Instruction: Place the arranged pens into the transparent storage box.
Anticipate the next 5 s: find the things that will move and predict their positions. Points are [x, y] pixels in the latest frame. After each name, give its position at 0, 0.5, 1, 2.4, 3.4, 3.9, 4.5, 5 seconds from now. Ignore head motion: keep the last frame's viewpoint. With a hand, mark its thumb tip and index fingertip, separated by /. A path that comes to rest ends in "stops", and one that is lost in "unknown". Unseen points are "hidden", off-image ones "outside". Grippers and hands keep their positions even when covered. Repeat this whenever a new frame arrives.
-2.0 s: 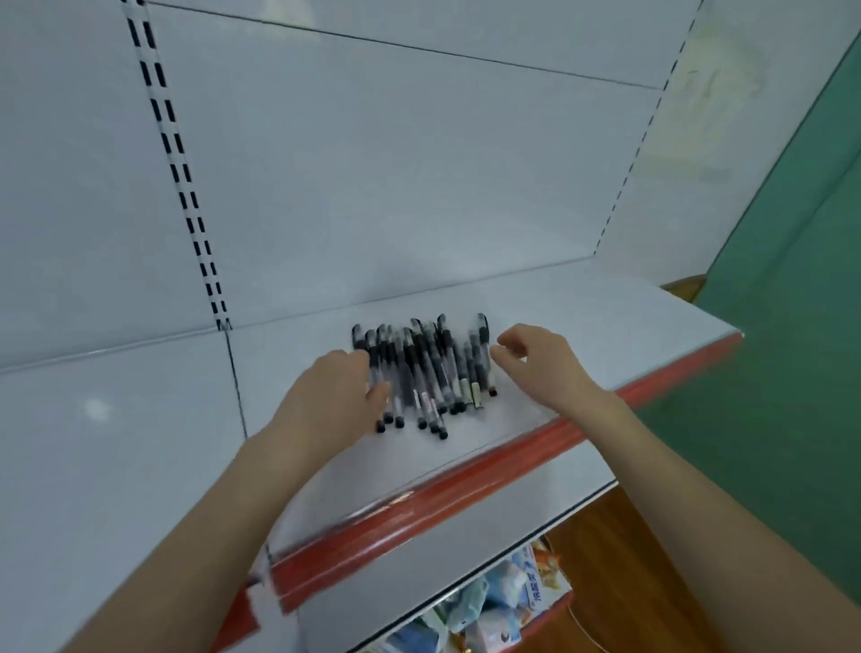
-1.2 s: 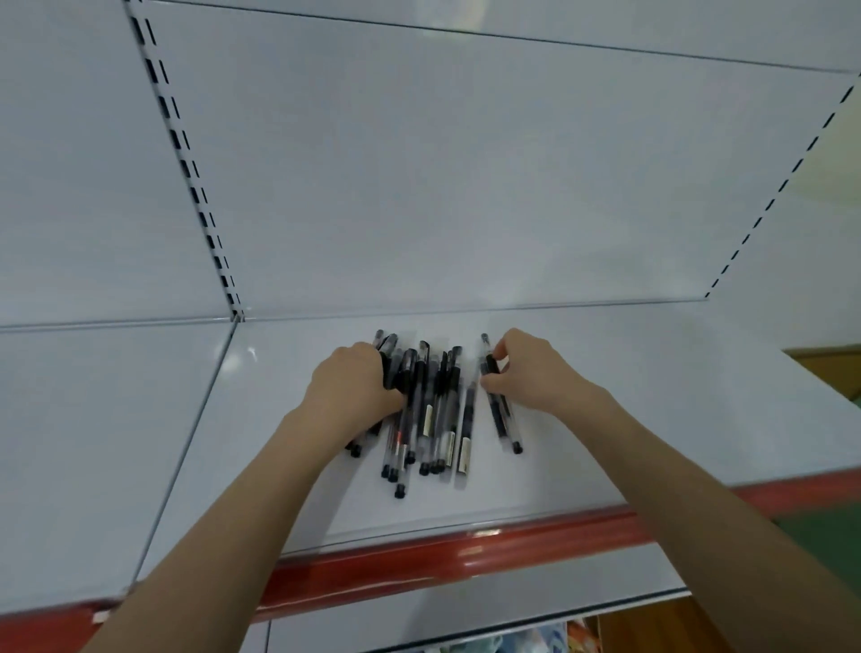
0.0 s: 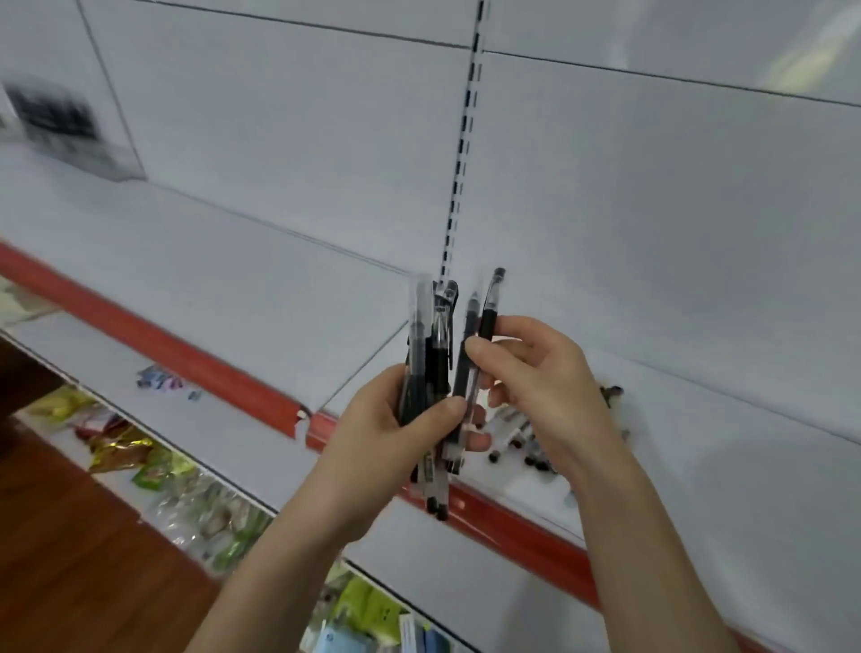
bunch of black pens: [429, 393] outside outside outside outside outside outside outside
black-capped gel pen: [479, 364] [40, 286] outside [88, 119] [68, 113] stops
clear-capped black pen: [463, 377] outside outside outside outside outside outside outside
black-capped gel pen: hidden hidden hidden hidden hidden outside outside [5, 78]
left hand: [464, 393]/[468, 376] outside outside outside outside outside outside outside
right hand: [467, 335]/[463, 324] [35, 249]/[34, 229] outside [79, 105]/[93, 105] [23, 61]/[23, 60] [44, 76]/[42, 75] [36, 98]/[46, 105] [34, 75]/[32, 73]

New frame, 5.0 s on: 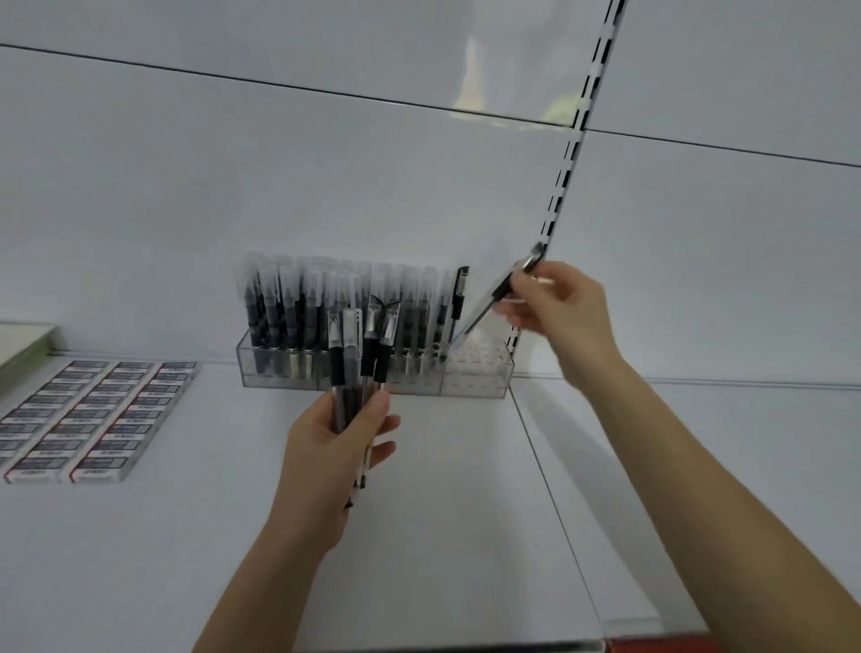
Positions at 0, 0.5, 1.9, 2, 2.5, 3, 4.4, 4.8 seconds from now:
bunch of black pens: [358, 397] [339, 399] [352, 406] [351, 406] [378, 399] [382, 399] hidden hidden
black-capped gel pen: [494, 299] [483, 283] [470, 313] stops
black-capped gel pen: [381, 377] [367, 385] [499, 286] [492, 295] [486, 315] stops
black-capped gel pen: hidden hidden [375, 382] [377, 381] [421, 383] [540, 300] hidden [501, 316]
black-capped gel pen: hidden hidden [333, 407] [331, 406] [358, 399] [370, 405] [484, 321] [486, 290]
clear-capped black pen: hidden hidden [355, 386] [353, 386] [381, 376] [397, 379] [367, 383] [362, 394]
left hand: [384, 391]/[389, 386] [365, 403]/[371, 382] [377, 409]/[382, 398] [377, 409]/[380, 393] [405, 400]/[413, 388] [403, 393]/[414, 399] [376, 401]/[394, 403] [359, 414]/[380, 413]
right hand: [513, 276]/[510, 274] [492, 254]/[489, 264] [511, 253]/[503, 259] [502, 262]/[496, 269] [497, 300]/[489, 311] [564, 267]/[562, 264] [521, 280]/[517, 281] [507, 255]/[502, 256]

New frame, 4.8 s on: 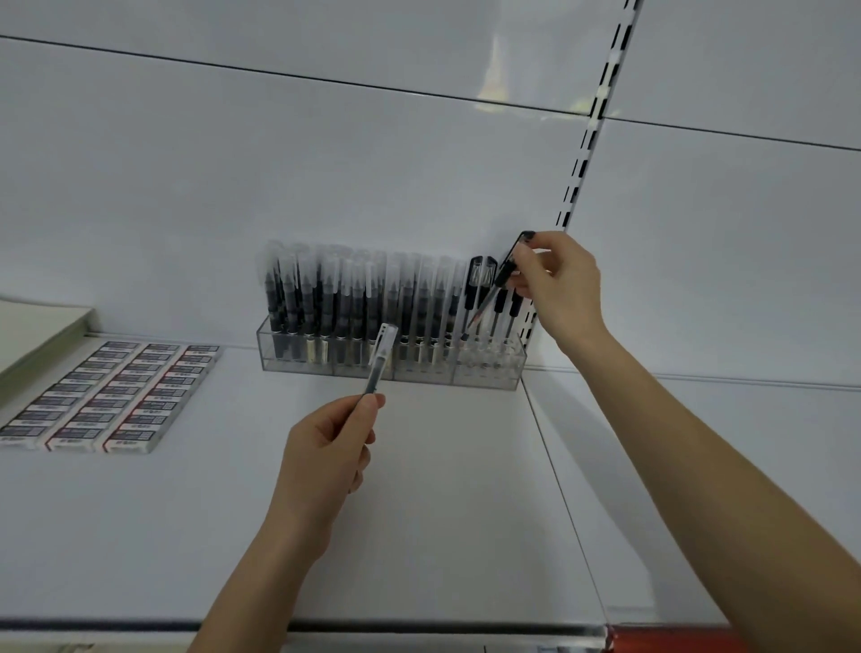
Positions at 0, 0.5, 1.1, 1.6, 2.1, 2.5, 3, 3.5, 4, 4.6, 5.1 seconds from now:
black-capped gel pen: [499, 280] [477, 286] [469, 303] [469, 303] [469, 303] [469, 303] [469, 303] [469, 303] hidden hidden hidden
clear-capped black pen: [374, 377] [377, 378] [393, 372] [473, 319] [460, 293] [456, 311] [447, 312] hidden hidden hidden hidden
left hand: [371, 396]/[391, 396] [369, 402]/[391, 394] [393, 401]/[404, 385] [407, 437]/[389, 385] [400, 449]/[378, 410] [397, 450]/[380, 408] [428, 454]/[416, 404] [665, 588]/[609, 551] outside outside outside
right hand: [520, 245]/[515, 246] [487, 243]/[483, 245] [488, 291]/[480, 299] [510, 269]/[508, 257] [482, 241]/[480, 235] [463, 276]/[460, 266] [542, 360]/[549, 344] outside outside outside outside

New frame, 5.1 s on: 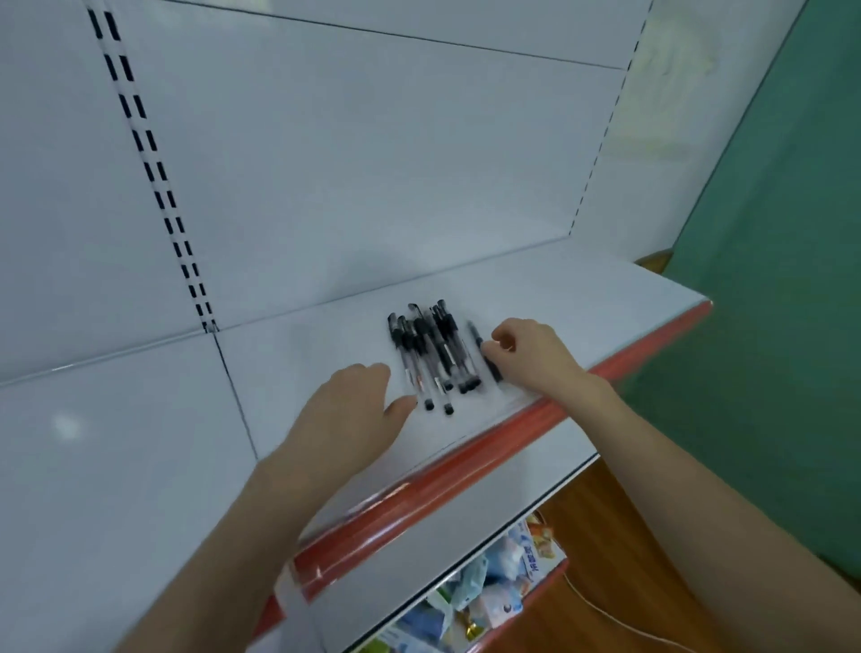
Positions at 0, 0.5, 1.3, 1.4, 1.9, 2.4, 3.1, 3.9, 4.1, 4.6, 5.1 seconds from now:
clear-capped black pen: [486, 354] [483, 330] [507, 315] [505, 292] [475, 286] [194, 513] hidden hidden hidden hidden hidden
bunch of black-capped pens: [414, 364] [414, 360] [386, 337] [403, 328] [445, 357] outside hidden hidden hidden hidden hidden
left hand: [410, 384]/[384, 372] [423, 338]/[421, 344] [399, 326]/[403, 337] [426, 307]/[433, 325] [493, 325]/[482, 330] [247, 600]/[220, 627] unknown
right hand: [484, 340]/[494, 335] [477, 318]/[474, 311] [499, 308]/[509, 314] [502, 283]/[497, 282] [476, 266]/[463, 254] [170, 458]/[150, 374] unknown

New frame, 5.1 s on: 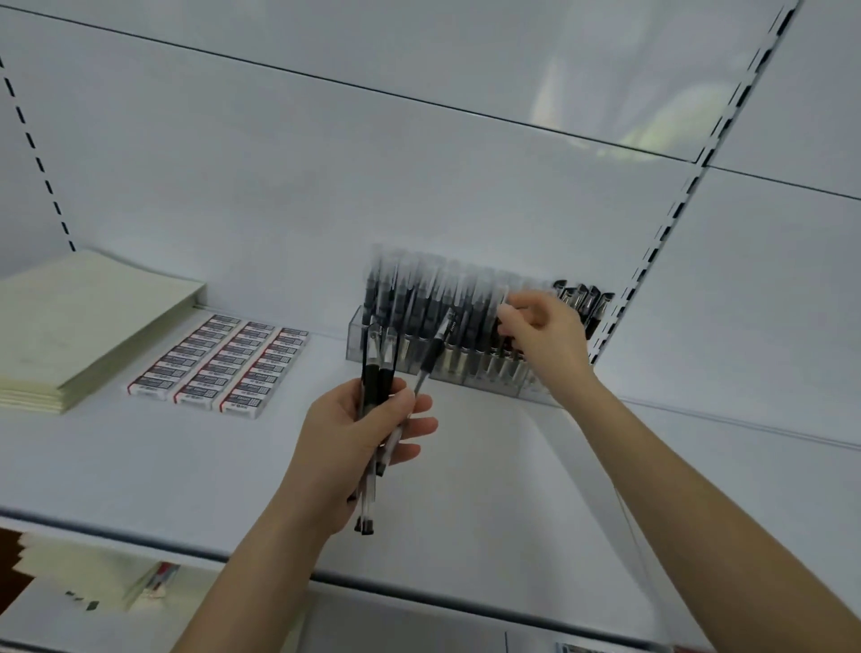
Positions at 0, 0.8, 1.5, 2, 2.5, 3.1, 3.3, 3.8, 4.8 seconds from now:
bunch of black-capped pens: [378, 417] [460, 409] [459, 383] [493, 384] [478, 374] [477, 373] [480, 374] hidden hidden
black-capped gel pen: [416, 390] [612, 311] [565, 330] [566, 325] [566, 325] [566, 325] [566, 325] hidden hidden
black-capped gel pen: hidden hidden [486, 370] [523, 378] [632, 306] [582, 329] stops
black-capped gel pen: hidden hidden hidden hidden [478, 385] [481, 381] [486, 383] [548, 385] [592, 334]
black-capped gel pen: hidden hidden hidden hidden [480, 360] [476, 363] [478, 365] [519, 374] [508, 379]
left hand: [409, 389]/[413, 381] [490, 373]/[485, 389] [473, 374]/[485, 361] [513, 379]/[514, 368] [491, 367]/[500, 370] [487, 372]/[496, 365] [490, 374]/[499, 363] [528, 385]/[541, 378] [506, 386]/[514, 379]
right hand: [502, 306]/[502, 304] [644, 283]/[644, 277] [576, 304]/[576, 318] [566, 318]/[561, 321] [661, 280]/[658, 271] [592, 303]/[589, 310] [588, 314]/[595, 309] [587, 332]/[590, 325] [623, 317]/[618, 316]

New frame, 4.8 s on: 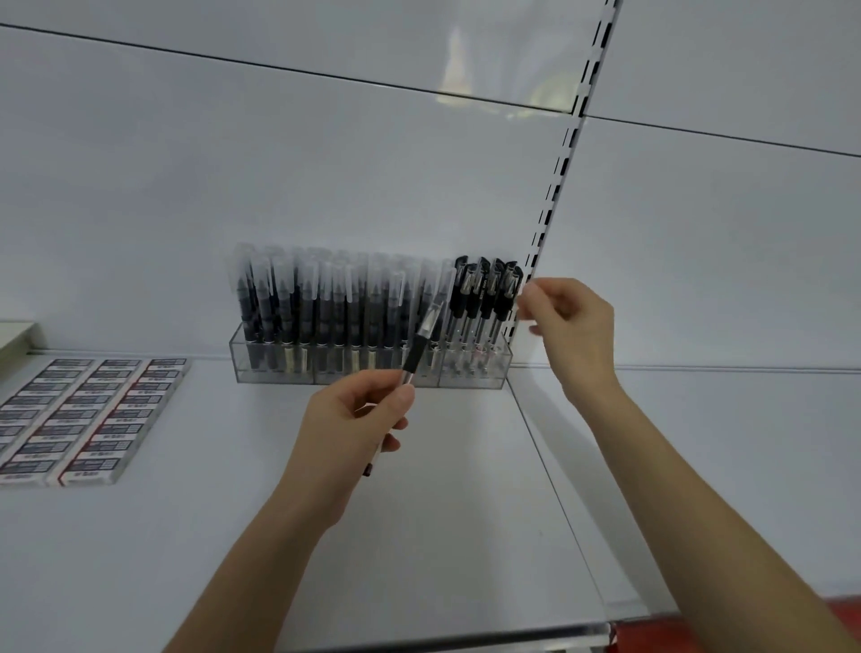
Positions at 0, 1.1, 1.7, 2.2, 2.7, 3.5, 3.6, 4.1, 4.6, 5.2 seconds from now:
black-capped gel pen: [405, 381] [467, 285] [460, 315] [460, 315] hidden hidden hidden hidden hidden hidden
left hand: [408, 387]/[415, 378] [392, 469]/[382, 415] [393, 460]/[380, 422] [666, 558]/[635, 484] outside outside outside outside outside outside
right hand: [523, 288]/[518, 289] [469, 243]/[472, 247] [502, 344]/[508, 342] [792, 476]/[803, 454] outside outside outside outside outside outside

